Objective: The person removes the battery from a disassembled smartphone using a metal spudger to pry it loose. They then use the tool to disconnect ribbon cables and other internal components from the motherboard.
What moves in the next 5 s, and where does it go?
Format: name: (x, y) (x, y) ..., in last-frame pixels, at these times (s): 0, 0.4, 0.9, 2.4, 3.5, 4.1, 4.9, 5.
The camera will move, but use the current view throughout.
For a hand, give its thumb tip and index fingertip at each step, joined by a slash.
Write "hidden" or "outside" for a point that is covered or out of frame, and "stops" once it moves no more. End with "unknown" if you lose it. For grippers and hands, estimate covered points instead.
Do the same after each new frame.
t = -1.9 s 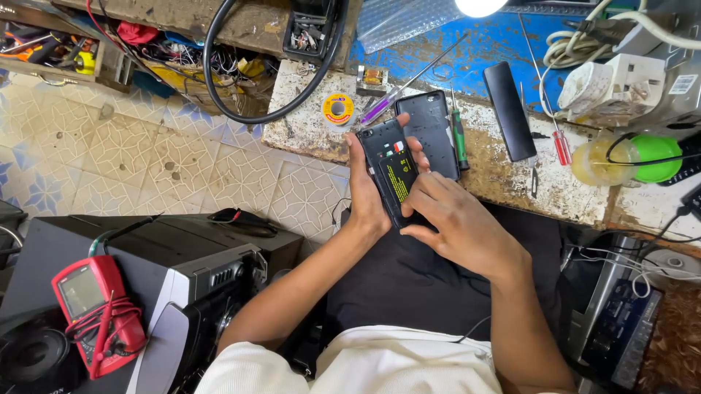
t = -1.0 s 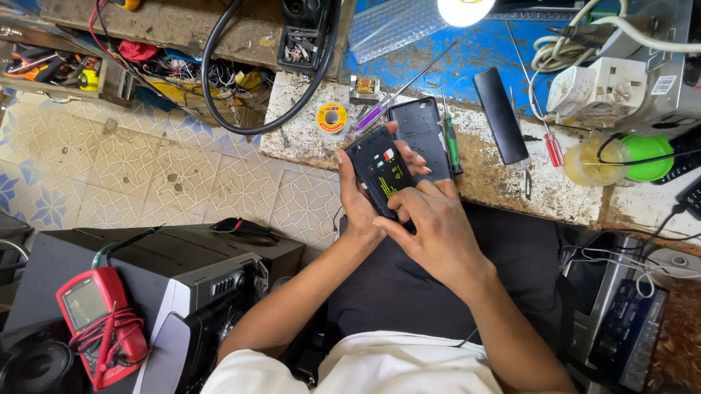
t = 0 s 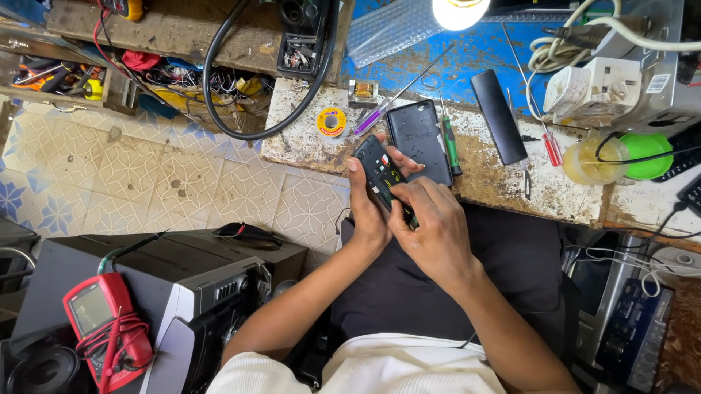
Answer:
black smartphone with yellow label: (382, 177) (385, 176) (389, 172) (439, 179) (375, 158) (394, 174) (434, 166) (438, 167)
red and white SIM card: (384, 160) (392, 164) (398, 162) (472, 182) (400, 169) hidden hidden hidden
left hand: (350, 162)/(383, 133) (360, 168)/(390, 139) (368, 168)/(392, 137) (418, 181)/(468, 171) (389, 170)/(402, 153) (431, 215)/(426, 170) (450, 213)/(446, 143) (452, 217)/(448, 159)
right hand: (397, 199)/(391, 191) (390, 193)/(392, 184) (391, 193)/(393, 183) (492, 148)/(472, 126) (431, 182)/(421, 173) (431, 189)/(424, 183) (448, 188)/(452, 176) (449, 189)/(454, 181)

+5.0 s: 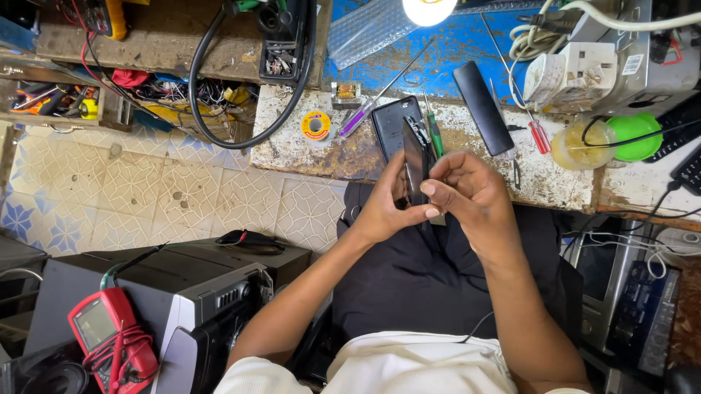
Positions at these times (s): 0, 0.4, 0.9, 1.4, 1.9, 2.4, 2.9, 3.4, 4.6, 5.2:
black smartphone with yellow label: (417, 163) (427, 182) (415, 171) (421, 174) (417, 171) (401, 171) (388, 174) (390, 176) (380, 173) (370, 169)
red and white SIM card: hidden hidden (399, 201) (403, 204) (395, 195) (391, 199) (387, 203) (388, 206) (378, 201) (367, 197)
left hand: (434, 212)/(428, 154) (440, 223)/(453, 164) (386, 179)/(444, 203) (399, 179)/(452, 201) (390, 165)/(443, 162) (373, 159)/(420, 154) (353, 161)/(407, 148) (354, 162)/(405, 150) (339, 160)/(409, 149) (325, 150)/(400, 146)
right hand: (429, 184)/(435, 176) (449, 168)/(448, 157) (453, 157)/(456, 128) (460, 154)/(461, 128) (441, 165)/(446, 151) (424, 170)/(426, 153) (413, 174)/(415, 164) (417, 172)/(415, 174) (426, 180)/(420, 166) (435, 184)/(426, 170)

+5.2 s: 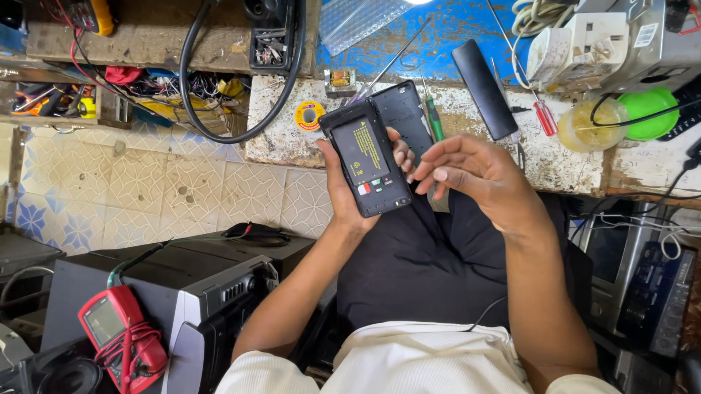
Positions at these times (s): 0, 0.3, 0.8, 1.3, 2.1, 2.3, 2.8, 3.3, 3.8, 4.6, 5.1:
black smartphone with yellow label: (366, 159) (362, 156) (369, 161) (370, 166) (380, 181) (383, 180) (399, 181) (395, 176) (397, 179) (400, 176) (395, 172)
small metal pry tool: (521, 158) (521, 158) (521, 158) (525, 191) (423, 238) (427, 234) (432, 218) (437, 222) (435, 221) (436, 216) (437, 214)
red and white SIM card: (364, 188) (360, 187) (366, 193) (368, 198) (371, 210) (374, 210) (386, 211) (383, 205) (385, 209) (389, 206) (388, 201)
left hand: (318, 140)/(396, 133) (315, 140)/(391, 139) (323, 144)/(400, 137) (325, 148)/(403, 144) (339, 151)/(422, 168) (338, 154)/(431, 166) (367, 153)/(426, 156) (354, 148)/(434, 161) (359, 150)/(442, 164) (374, 142)/(438, 153) (358, 147)/(433, 153)
right hand: (433, 172)/(424, 158) (527, 134)/(517, 127) (500, 200)/(523, 170) (525, 192)/(533, 198) (439, 241)/(424, 229) (445, 239)/(427, 225) (452, 225)/(434, 214) (453, 225)/(439, 213) (452, 223)/(439, 213) (450, 216)/(438, 207) (454, 218)/(442, 207)

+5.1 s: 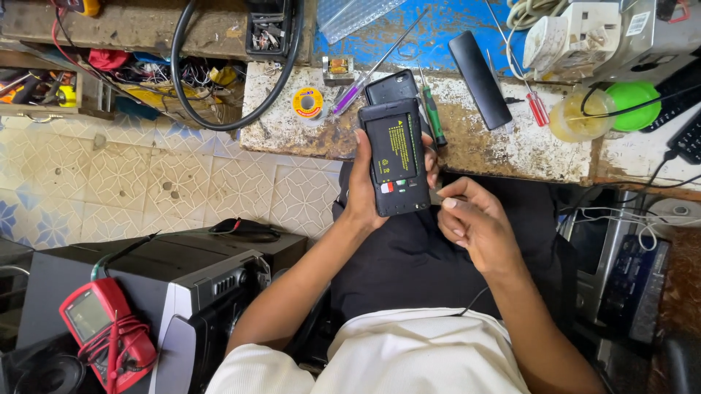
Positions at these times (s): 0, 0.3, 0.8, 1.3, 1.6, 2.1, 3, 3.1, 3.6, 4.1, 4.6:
small metal pry tool: (436, 198) (434, 204) (433, 204) (420, 211) (414, 215) (414, 220) hidden hidden hidden hidden hidden
red and white SIM card: (387, 187) (384, 185) (384, 185) (388, 188) (391, 191) (391, 194) (393, 198) (394, 199) (397, 200) (397, 197) (409, 192)
left hand: (358, 132)/(432, 139) (355, 132)/(428, 136) (354, 136)/(419, 133) (360, 148)/(411, 129) (368, 154)/(411, 131) (367, 159)/(412, 134) (371, 167)/(411, 137) (374, 169)/(411, 137) (378, 174)/(413, 139) (371, 170)/(412, 136) (389, 165)/(418, 130)
right hand: (451, 204)/(439, 194) (445, 207)/(436, 198) (444, 209)/(431, 201) (430, 217)/(419, 205) (419, 222)/(405, 224) (421, 226)/(412, 240) (418, 227)/(403, 234) (418, 227)/(402, 233) (424, 225)/(407, 236) (424, 221)/(408, 233) (436, 213)/(422, 232)

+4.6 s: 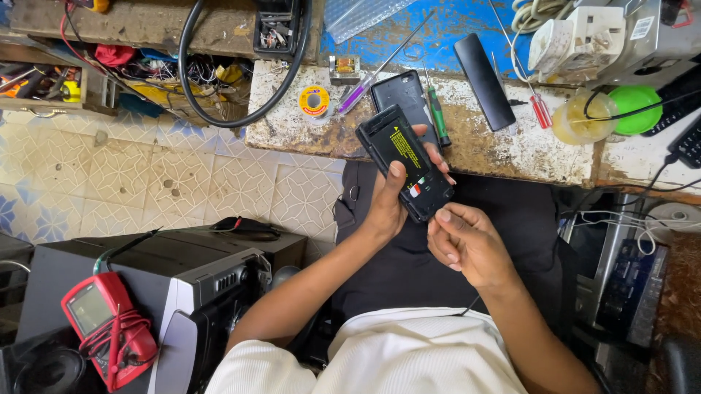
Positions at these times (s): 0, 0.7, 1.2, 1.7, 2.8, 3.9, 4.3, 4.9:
black smartphone with yellow label: (405, 163) (407, 164) (417, 165) (417, 158) (418, 156) (409, 153) (396, 148) (395, 146)
red and white SIM card: (415, 190) (405, 198) (412, 198) (409, 193) hidden (403, 168) (405, 161) (404, 162)
left hand: (396, 163)/(425, 130) (363, 162)/(442, 125) (378, 154)/(451, 133) (395, 140)/(439, 130) (417, 154)/(431, 127) (386, 127)/(393, 130) (365, 124)/(405, 117) (379, 126)/(415, 133)
right hand: (441, 212)/(427, 231) (461, 228)/(442, 226) (428, 215)/(435, 201) (414, 193)/(431, 183) (406, 184)/(422, 183) (408, 168)/(415, 152) (403, 165)/(407, 152) (404, 163)/(407, 154)

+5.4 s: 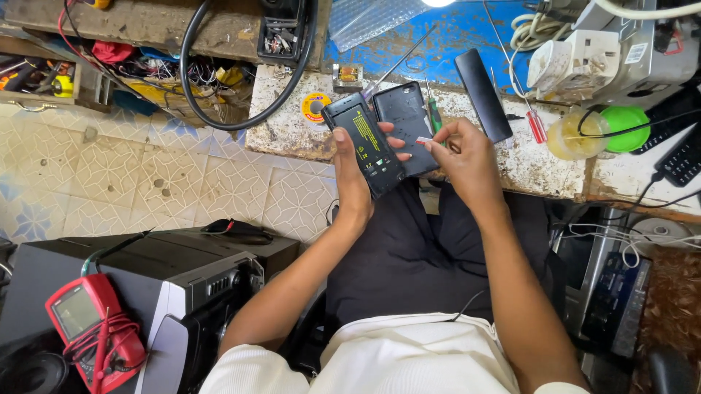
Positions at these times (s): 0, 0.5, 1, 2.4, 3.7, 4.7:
red and white SIM card: (424, 141) (407, 106) stops
left hand: (334, 130)/(389, 126) (327, 120)/(392, 116) (334, 122)/(387, 99) (324, 126)/(390, 104) (316, 124)/(378, 102) (311, 128)/(372, 100)
right hand: (427, 145)/(435, 140) (414, 109)/(422, 105) (389, 129)/(400, 129) (372, 162)/(396, 143) (386, 173)/(379, 168) (379, 163)/(376, 160)

